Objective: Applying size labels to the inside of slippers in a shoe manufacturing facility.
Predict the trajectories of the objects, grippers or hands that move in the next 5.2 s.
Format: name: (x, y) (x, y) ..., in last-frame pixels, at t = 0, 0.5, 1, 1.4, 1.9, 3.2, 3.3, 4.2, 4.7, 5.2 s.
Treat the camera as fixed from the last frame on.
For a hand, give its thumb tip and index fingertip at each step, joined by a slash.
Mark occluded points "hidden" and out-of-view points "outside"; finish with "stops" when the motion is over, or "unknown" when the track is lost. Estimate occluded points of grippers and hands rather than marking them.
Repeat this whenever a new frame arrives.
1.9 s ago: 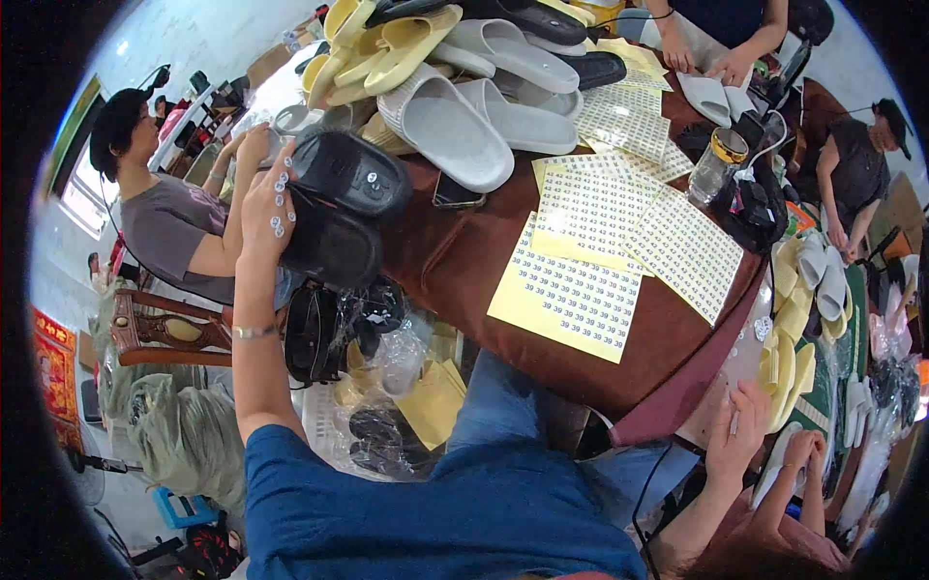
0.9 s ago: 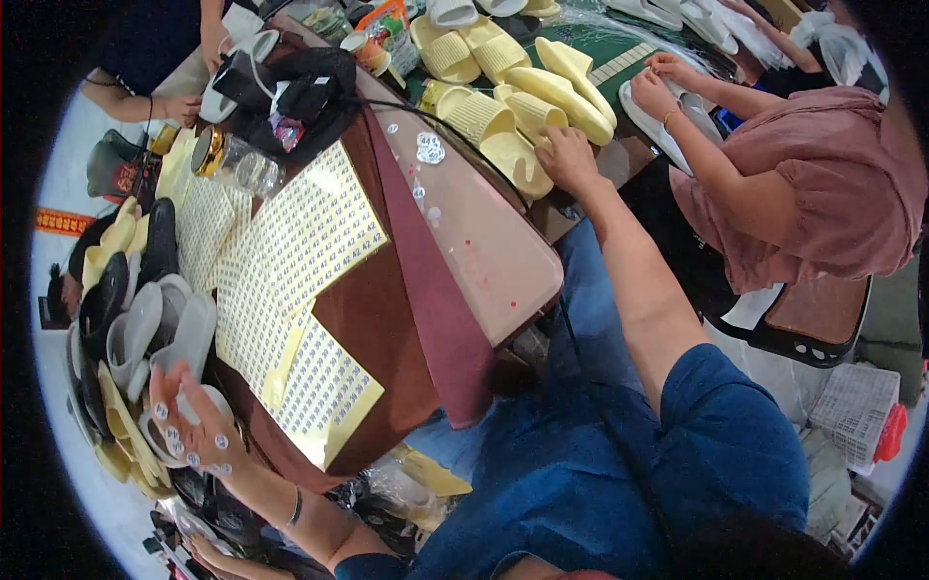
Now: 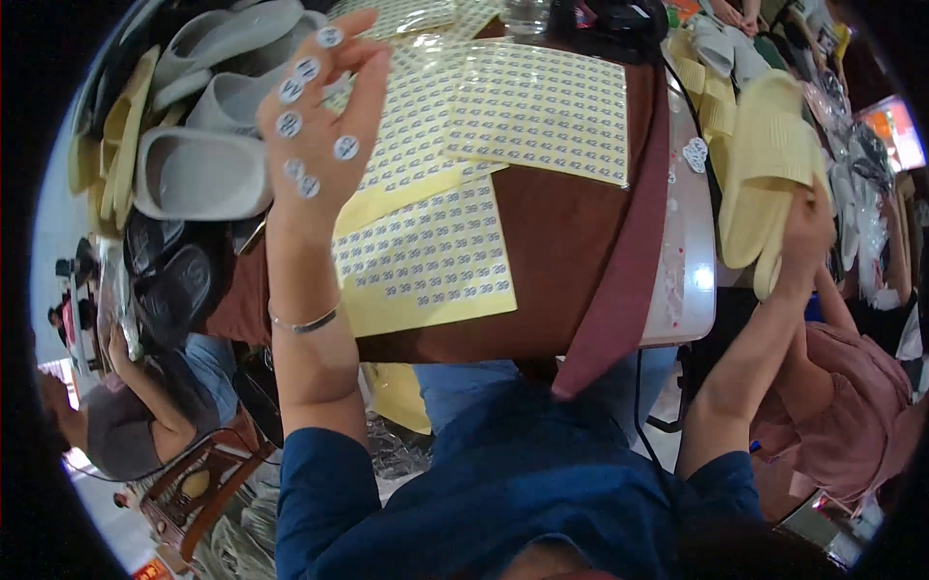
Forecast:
pair of yellow slippers: (769, 174) (550, 257) (569, 292) (621, 274) (601, 274) (538, 238) (545, 234) (576, 253) stops
round size 39 sticker: (289, 125) (289, 125) (289, 125) (289, 125) (289, 125) (289, 125) (289, 125) (673, 284) (650, 323) (644, 311)
left hand: (367, 62)/(363, 22) (362, 51)/(355, 23) (529, 173)/(506, 86) (478, 202)/(543, 118) (531, 230)/(570, 135) (528, 251)/(593, 191) (521, 260)/(586, 199) (533, 238)/(581, 194) (541, 241)/(579, 197) (541, 238)/(578, 196)
right hand: (796, 188)/(804, 173) (690, 211)/(705, 162) (674, 348)/(728, 281) (653, 347)/(701, 293) (636, 351)/(653, 329) (543, 296)/(538, 279) (547, 287)/(542, 266) (673, 297)/(683, 289) (657, 327)/(662, 321) (652, 316)/(655, 309)

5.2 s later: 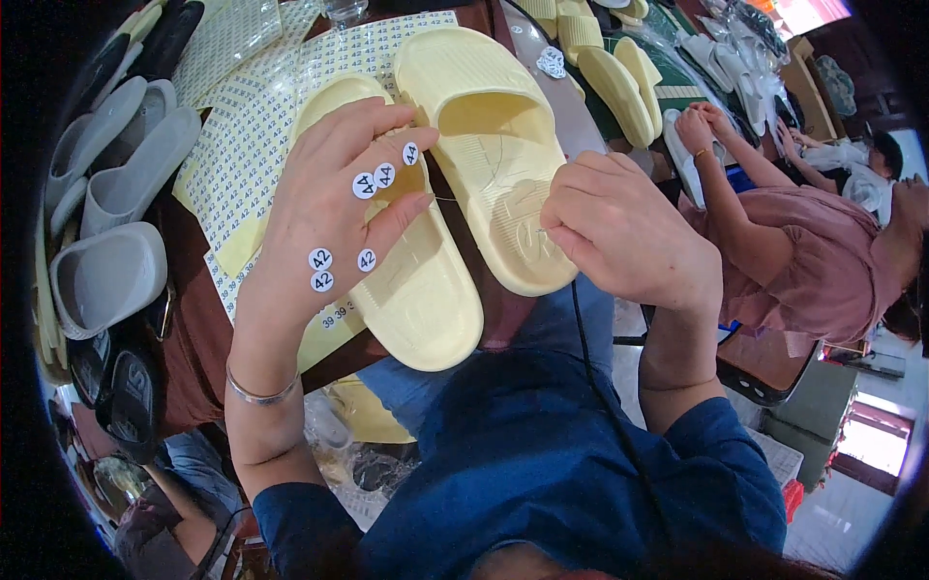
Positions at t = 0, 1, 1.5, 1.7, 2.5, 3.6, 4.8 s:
pair of yellow slippers: (440, 191) (445, 185) (389, 149) (54, 272) (80, 433) hidden hidden
sheet of size 39 stickers: (331, 319) (331, 319) (331, 319) (331, 319) (331, 319) (331, 319) outside
round size 39 sticker: (544, 228) (537, 220) (549, 145) (92, 135) hidden hidden hidden
left hand: (410, 198)/(427, 139) (384, 168)/(436, 117) (334, 90)/(354, 47) unknown
right hand: (559, 231)/(559, 224) (572, 218)/(572, 188) (644, 168)/(644, 153) (621, 168)/(623, 158) (456, 144)/(420, 73) (654, 22)/(658, 15) outside

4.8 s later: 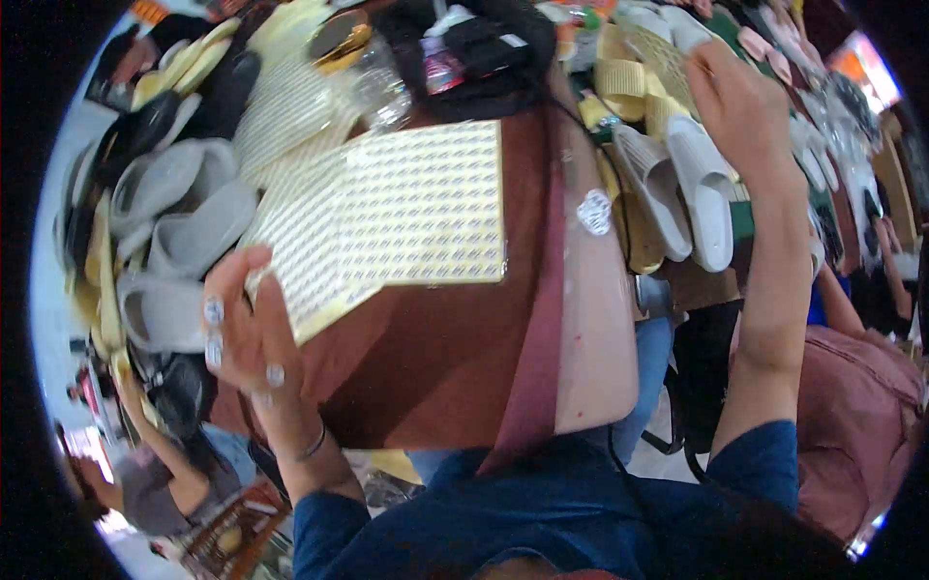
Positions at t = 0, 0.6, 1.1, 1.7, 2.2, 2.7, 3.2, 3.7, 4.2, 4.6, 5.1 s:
sheet of size 39 stickers: (660, 65) (450, 379) (366, 319) (375, 294) (355, 323) (345, 319) (327, 330) (328, 336) (289, 294) stops
sheet of size 42 stickers: (424, 203) (424, 203) (424, 203) (369, 219) (379, 226) stops
pair of grey slippers: (679, 188) (679, 188) (679, 188) (679, 188) (679, 188) (679, 188) (679, 188) (679, 188) (667, 180) (679, 173) (765, 230)
left hand: (256, 285)/(238, 257) (294, 456)/(320, 340) (282, 351)/(243, 303) (274, 309)/(250, 266) (348, 393)/(326, 351) (348, 403)/(334, 368) (364, 417)/(339, 393) (377, 378)/(357, 336) (340, 352)/(326, 323) (338, 344)/(325, 320) (427, 394)/(345, 318)
right hand: (685, 72)/(687, 59) outside (448, 273)/(441, 238) (429, 273)/(430, 256) (444, 381)/(438, 367) (406, 400)/(395, 389) (397, 376)/(382, 375) (451, 341)/(460, 321) (686, 203)/(701, 198) (698, 182)/(706, 184) (833, 327)/(844, 331)

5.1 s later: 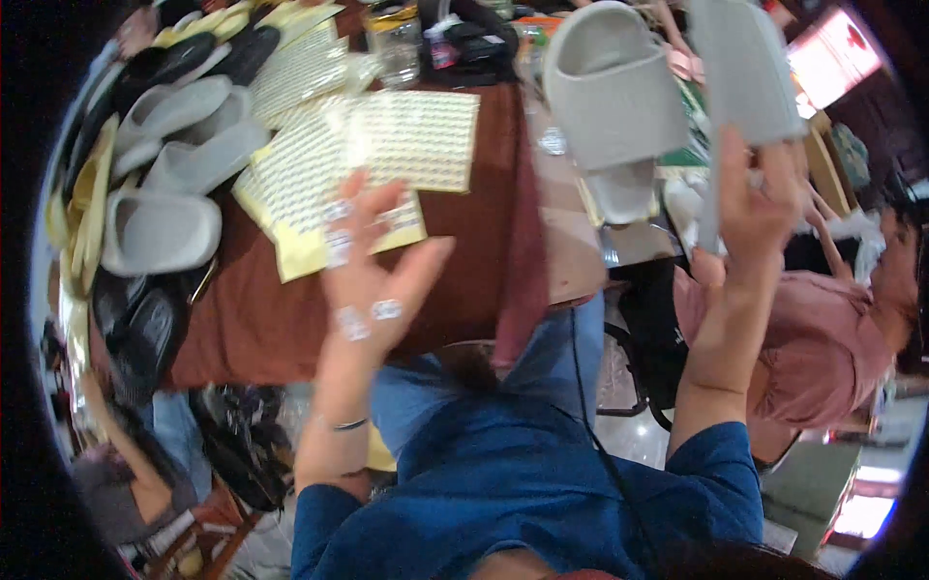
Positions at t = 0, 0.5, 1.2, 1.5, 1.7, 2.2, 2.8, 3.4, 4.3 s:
pair of grey slippers: (675, 101) (676, 160) (447, 230) (440, 246) (439, 252) (453, 252) (452, 232) stops
round size 42 sticker: hidden hidden hidden (548, 306) (548, 306) (548, 306) (532, 307) (526, 310) hidden
left hand: (446, 253)/(385, 179) (559, 270)/(450, 152) (366, 250)/(294, 211) (346, 255)/(282, 209) (346, 265)/(287, 218) (360, 259)/(316, 209) (511, 316)/(524, 302) (504, 310)/(526, 288) (504, 310)/(533, 268)
right hand: (728, 131)/(738, 136) (775, 229)/(793, 178) (487, 228)/(504, 228) (573, 214)/(579, 200) (581, 253)/(589, 235) (562, 264)/(564, 243) (544, 315)/(546, 299) (537, 325)/(542, 315) (536, 329)/(541, 320)

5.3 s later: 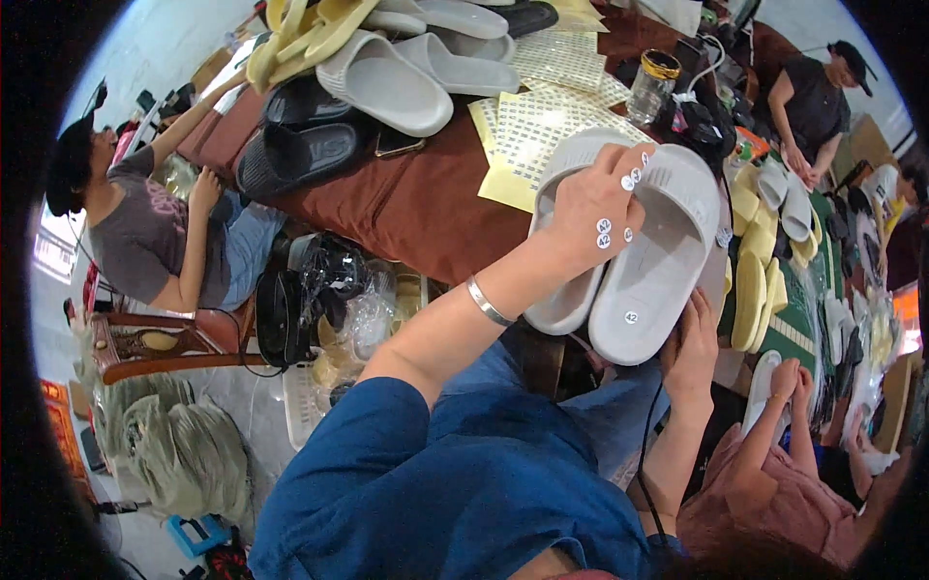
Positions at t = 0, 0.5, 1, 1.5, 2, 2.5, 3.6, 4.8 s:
pair of grey slippers: (624, 246) (414, 106) (294, 84) (327, 90) (351, 88) (351, 88) hidden hidden
pair of yellow slippers: (726, 288) (726, 288) (726, 288) (726, 288) (726, 288) (726, 288) (695, 275) (694, 226)
round size 42 sticker: (630, 318) (445, 202) (322, 138) (353, 149) hidden hidden hidden hidden
left hand: (630, 202)/(650, 150) (358, 97)/(332, 53) (263, 79)/(227, 80) (312, 95)/(259, 85) (340, 116)/(289, 106) (643, 197)/(664, 162) (616, 189)/(625, 177) (620, 148)/(618, 128)
right hand: (675, 321)/(683, 294) (664, 316)/(672, 294) (667, 318)/(674, 298) (667, 315)/(675, 296) (661, 316)/(671, 297) (640, 318)/(663, 303) (709, 290)/(725, 292) (726, 233)/(737, 248)

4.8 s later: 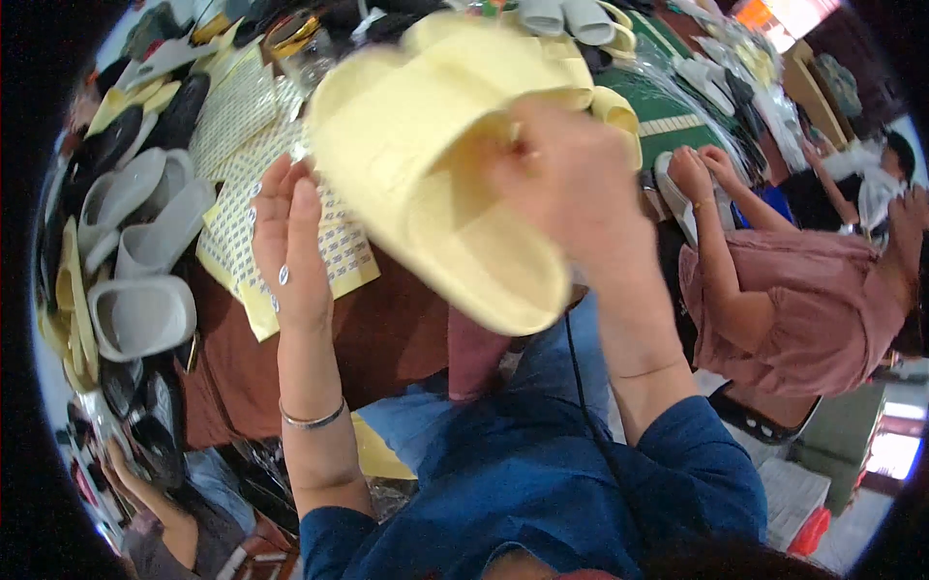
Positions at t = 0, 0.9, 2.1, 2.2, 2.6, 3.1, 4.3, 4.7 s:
pair of yellow slippers: (450, 167) (356, 354) stops
pair of yellow slippers: (614, 123) (583, 147) (597, 102) (567, 111) (430, 212) (451, 200) (427, 220) (427, 220)
left hand: (297, 190)/(288, 160) (317, 219)/(274, 187) (354, 194)/(320, 151) (339, 193)/(304, 150) (284, 184)/(275, 150) (323, 196)/(299, 163) (280, 316)/(235, 295) (267, 305)/(223, 283)
right hand: (485, 152)/(516, 150) (584, 142)/(592, 133) (662, 96)/(664, 66) (622, 110)/(622, 78) (484, 225)/(466, 141) (520, 216)/(520, 174) (427, 440)/(408, 431) (368, 425)/(354, 416)

